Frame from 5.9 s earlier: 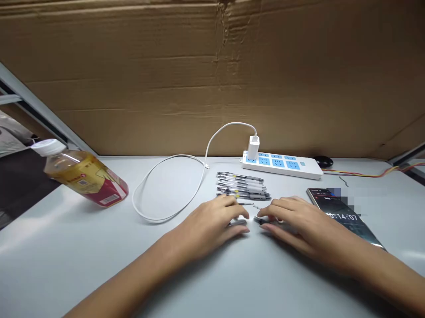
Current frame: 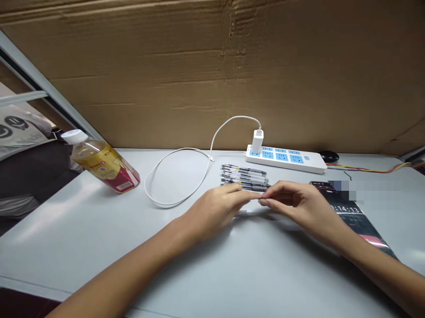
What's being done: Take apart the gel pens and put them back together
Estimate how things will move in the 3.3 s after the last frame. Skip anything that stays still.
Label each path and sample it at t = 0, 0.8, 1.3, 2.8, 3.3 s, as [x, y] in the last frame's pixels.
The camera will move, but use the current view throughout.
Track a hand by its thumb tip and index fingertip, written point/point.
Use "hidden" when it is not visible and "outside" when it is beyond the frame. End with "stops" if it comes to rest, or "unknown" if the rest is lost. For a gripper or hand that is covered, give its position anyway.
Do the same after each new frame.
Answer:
thin gel pen ink refill: [251, 199] [243, 202] [247, 204] stops
left hand: [242, 203]/[262, 197] [243, 204]/[247, 208] [239, 202]/[258, 184] [246, 203]/[249, 205] [247, 203]/[248, 206]
right hand: [259, 202]/[260, 204] [266, 208]/[260, 206] [263, 213]/[257, 211] [263, 202]/[256, 196] [268, 199]/[271, 217]

